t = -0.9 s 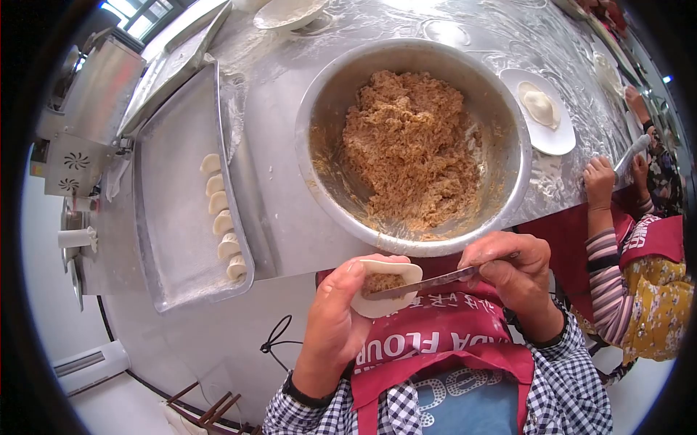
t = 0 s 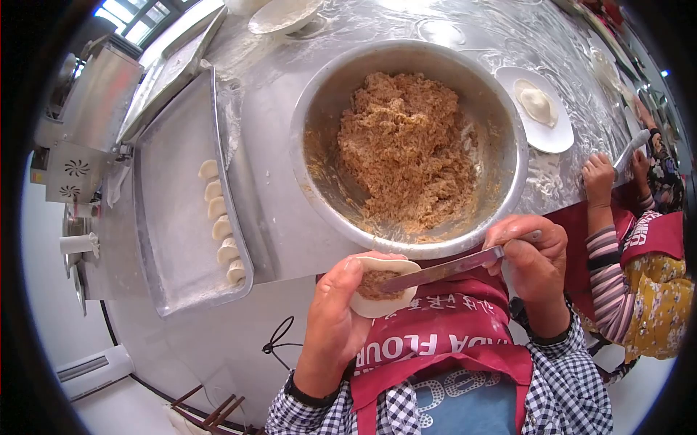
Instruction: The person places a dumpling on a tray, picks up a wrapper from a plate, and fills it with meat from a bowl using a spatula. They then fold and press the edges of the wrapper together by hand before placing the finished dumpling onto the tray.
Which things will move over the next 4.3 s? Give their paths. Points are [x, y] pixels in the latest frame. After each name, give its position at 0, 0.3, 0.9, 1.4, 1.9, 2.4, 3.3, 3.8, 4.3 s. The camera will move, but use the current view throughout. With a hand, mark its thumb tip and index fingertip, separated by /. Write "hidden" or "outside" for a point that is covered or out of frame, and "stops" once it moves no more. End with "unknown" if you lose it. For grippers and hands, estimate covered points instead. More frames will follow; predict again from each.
metal spatula: [457, 264] [503, 237] [481, 196] [489, 203] stops
dumpling wrapper with meat filling: [382, 286] [381, 281] [400, 259] [411, 268] [417, 274] [404, 268] [414, 265] [407, 269] [407, 269]
left hand: [358, 260]/[391, 259] [347, 255]/[384, 250] [363, 238]/[394, 218] [380, 248]/[407, 223] [449, 305]/[429, 237] [419, 282]/[390, 226] [430, 278]/[408, 242] [427, 275]/[399, 237] [427, 274]/[391, 227]
right hand: [509, 246]/[502, 236] [546, 220]/[540, 208] [481, 274]/[489, 250] [439, 293]/[441, 277] [438, 269]/[450, 250] [454, 248]/[461, 230] [434, 276]/[450, 241] [435, 271]/[447, 245] [426, 271]/[443, 240]

